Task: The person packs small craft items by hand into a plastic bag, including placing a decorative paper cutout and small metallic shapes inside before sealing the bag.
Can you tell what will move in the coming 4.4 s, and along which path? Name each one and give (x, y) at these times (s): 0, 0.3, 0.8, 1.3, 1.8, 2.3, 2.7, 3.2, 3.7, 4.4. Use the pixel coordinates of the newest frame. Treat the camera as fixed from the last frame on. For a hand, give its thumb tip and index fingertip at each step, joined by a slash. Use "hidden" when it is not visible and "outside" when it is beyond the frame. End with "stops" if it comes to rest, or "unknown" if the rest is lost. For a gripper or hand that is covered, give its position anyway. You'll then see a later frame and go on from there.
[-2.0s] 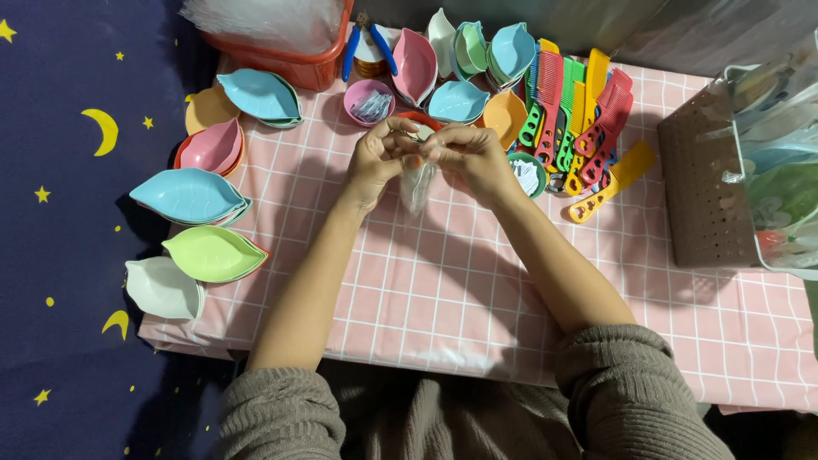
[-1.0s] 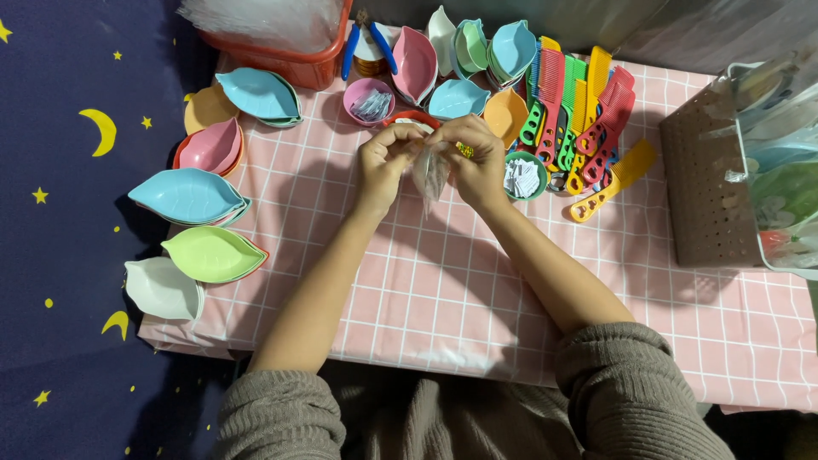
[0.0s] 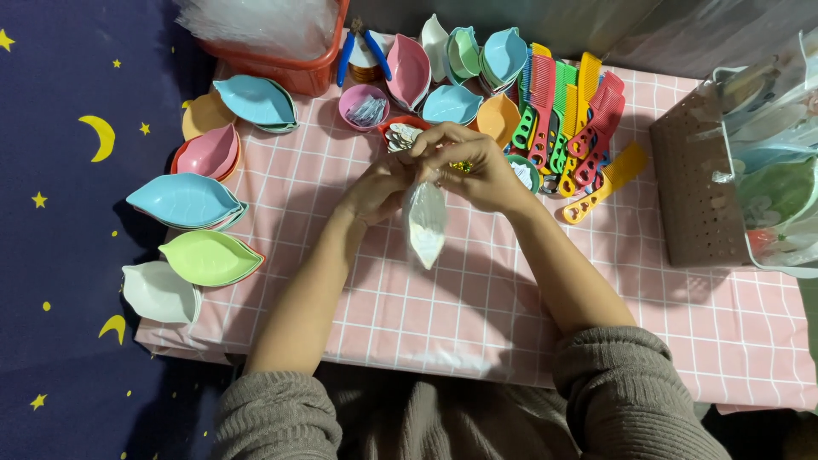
white leaf dish wrapped in clear bag: (426, 222) (425, 183) (425, 189) (420, 192) (426, 184) (430, 197) (429, 190) (428, 186) (430, 188) (420, 194)
left hand: (429, 180)/(429, 173) (431, 153)/(430, 137) (429, 154)/(429, 146) (427, 159)/(425, 146) (416, 158)/(424, 138) (423, 157)/(417, 148) (421, 157)/(413, 146) (420, 157)/(417, 150) (422, 155)/(412, 150) (415, 148)/(401, 143)
right hand: (417, 176)/(413, 180) (423, 145)/(427, 129) (428, 137)/(427, 133) (425, 144)/(421, 129) (423, 152)/(422, 133) (418, 160)/(414, 157) (423, 152)/(414, 155) (426, 153)/(427, 155) (422, 154)/(426, 150) (422, 153)/(417, 152)

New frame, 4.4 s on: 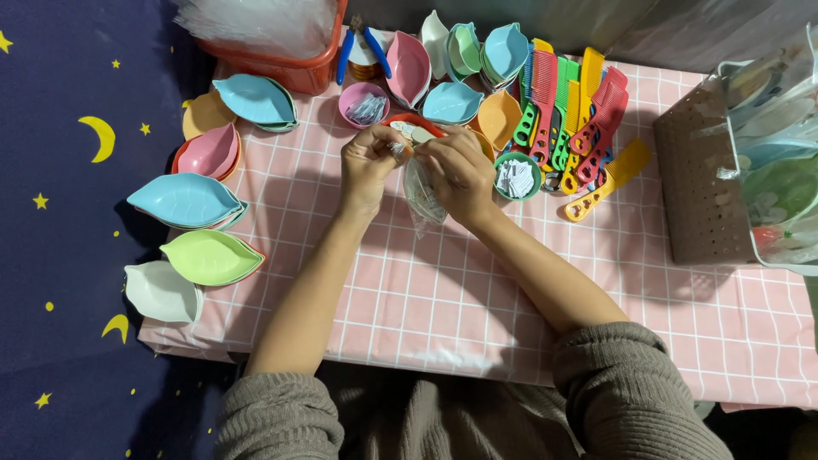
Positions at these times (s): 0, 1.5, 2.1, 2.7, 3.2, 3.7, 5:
white leaf dish wrapped in clear bag: (421, 193) (422, 193) (424, 170) (418, 181) (417, 175) (413, 180) (415, 184)
left hand: (415, 146)/(402, 141) (417, 165)/(406, 156) (417, 142)/(409, 136) (412, 139)/(404, 134) (411, 138)/(405, 137) (409, 141)/(401, 140) (410, 146)/(408, 139)
right hand: (423, 151)/(417, 150) (411, 164)/(411, 155) (429, 143)/(427, 134) (425, 147)/(424, 144) (423, 146)/(426, 139) (416, 152)/(420, 148) (414, 160)/(414, 157)

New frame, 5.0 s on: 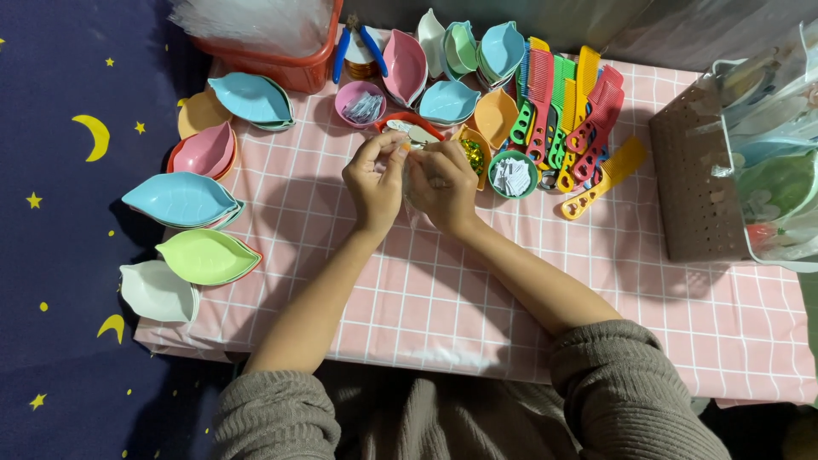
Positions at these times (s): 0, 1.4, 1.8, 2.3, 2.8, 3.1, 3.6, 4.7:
white leaf dish wrapped in clear bag: (413, 181) (468, 187) (717, 171) outside (814, 225) (812, 225) outside outside
left hand: (408, 144)/(405, 137) (451, 200)/(466, 151) (487, 250)/(493, 195) (484, 239)/(491, 196) (479, 237)/(485, 191) (471, 234)/(475, 185) (458, 222)/(445, 163) (244, 65)/(235, 34)
right hand: (411, 158)/(411, 155) (481, 150)/(486, 148) (801, 164)/(806, 160) outside outside outside (588, 185)/(609, 155) (478, 243)/(474, 231)

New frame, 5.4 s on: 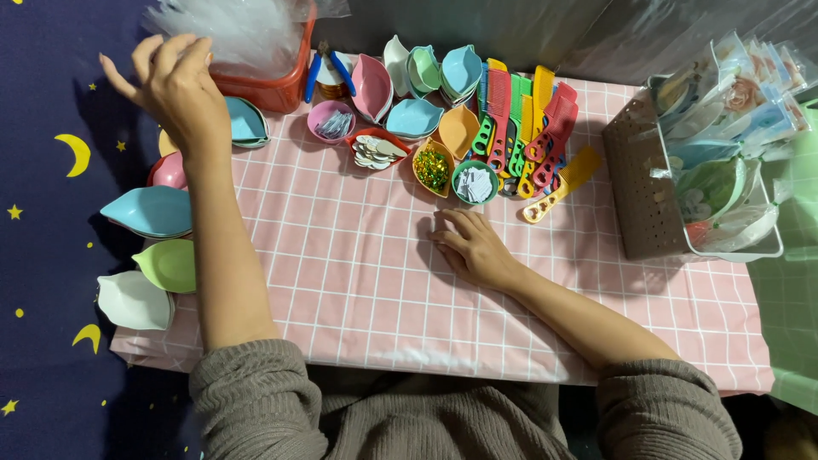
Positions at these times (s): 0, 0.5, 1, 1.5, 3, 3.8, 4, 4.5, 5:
clear plastic bag: hidden hidden (223, 52) (309, 95) (384, 260) (374, 261) stops
pink leaf-shaped dish: (169, 172) (169, 172) (169, 172) (169, 172) (169, 172) (169, 172) (169, 172) (183, 165) (263, 152)
left hand: (203, 49)/(215, 42) (234, 69)/(224, 73) (172, 33)/(190, 42) (261, 56)/(268, 38) (383, 216)/(374, 218) (331, 175)/(319, 158) (278, 170)/(235, 151) (238, 171)/(213, 178) (287, 178)/(287, 171)
right hand: (438, 244)/(433, 236) (439, 243)/(432, 235) (438, 243)/(431, 234) (439, 242)/(432, 235) (398, 219)/(392, 202) (398, 222)/(401, 231) (399, 220)/(402, 226) (397, 224)/(402, 232) (396, 225)/(401, 233)

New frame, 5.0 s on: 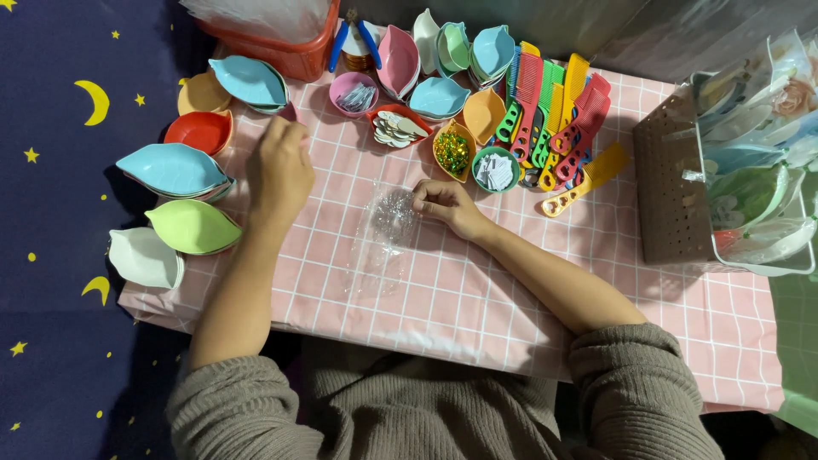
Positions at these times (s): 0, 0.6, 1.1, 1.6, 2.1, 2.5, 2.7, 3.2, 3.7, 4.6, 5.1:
clear plastic bag: (385, 240) (386, 243) (407, 258) (401, 249) (409, 239) (419, 243) (414, 240) (405, 216) (361, 187) (363, 211) (367, 210)
pink leaf-shaped dish: (284, 118) (326, 173) (360, 166) (389, 171) (386, 166) (394, 176) (399, 171) (396, 153) (349, 123) stops
heart-shaped paper cutout: hidden hidden hidden hidden hidden hidden hidden hidden hidden (382, 129) (377, 155)
left hand: (304, 149)/(304, 142) (305, 155)/(280, 153) (344, 151)/(338, 149) (385, 174)/(368, 160) (380, 170)/(366, 150) (391, 184)/(384, 146) (393, 188)/(390, 145) (386, 181)/(395, 153) (345, 146)/(355, 132) (368, 157)/(376, 132) (362, 162)/(369, 137)
right hand: (411, 207)/(415, 215) (412, 210)/(418, 219) (411, 216)/(425, 224) (410, 211)/(420, 220) (417, 195)/(415, 192) (423, 188)/(429, 182) (425, 190)/(431, 185) (419, 188)/(429, 182) (415, 124)/(414, 106) (383, 116)/(375, 109) (387, 121)/(381, 104)

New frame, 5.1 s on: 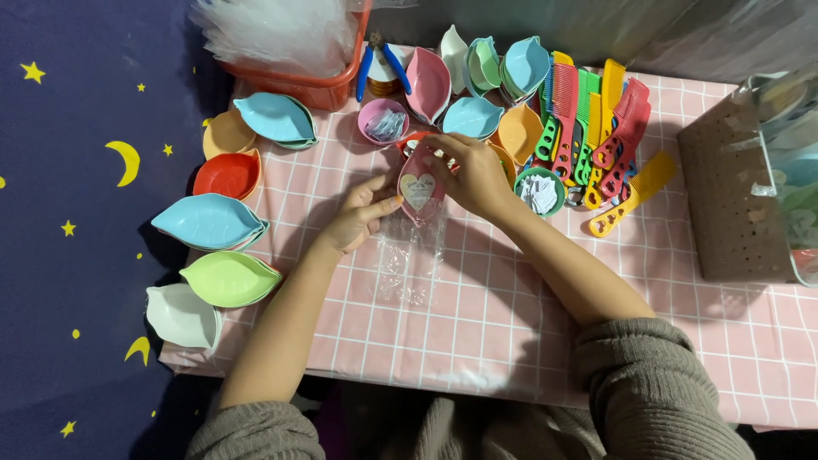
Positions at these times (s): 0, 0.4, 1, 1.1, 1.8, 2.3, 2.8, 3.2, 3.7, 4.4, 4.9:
clear plastic bag: (410, 249) (396, 235) (394, 225) (391, 225) (394, 226) (390, 223) (394, 222) (391, 206) (396, 199) (395, 226) (397, 221)
pink leaf-shaped dish: (422, 184) (419, 185) (408, 186) (406, 190) (397, 217) (393, 226) (395, 233) (389, 216) (398, 209) (396, 226) (398, 224)
heart-shaped paper cutout: (417, 190) (415, 193) (405, 190) (404, 195) (397, 224) (391, 231) (394, 241) (388, 223) (394, 214) (396, 230) hidden
left hand: (402, 199)/(406, 171) (402, 202)/(393, 151) (393, 181)/(398, 192) (393, 180)/(396, 191) (385, 181)/(394, 182) (385, 177)/(397, 167) (385, 178)/(395, 166) (371, 171)/(376, 152) (369, 173)/(360, 135) (396, 184)/(394, 185) (396, 187)/(399, 185)
right hand: (428, 156)/(420, 139) (438, 155)/(435, 149) (427, 158)/(419, 147) (422, 161)/(414, 149) (400, 196)/(401, 177) (398, 198)/(401, 185) (408, 181)/(410, 185) (422, 159)/(436, 141) (410, 166)/(399, 171) (404, 188)/(398, 197) (412, 185)/(408, 184)

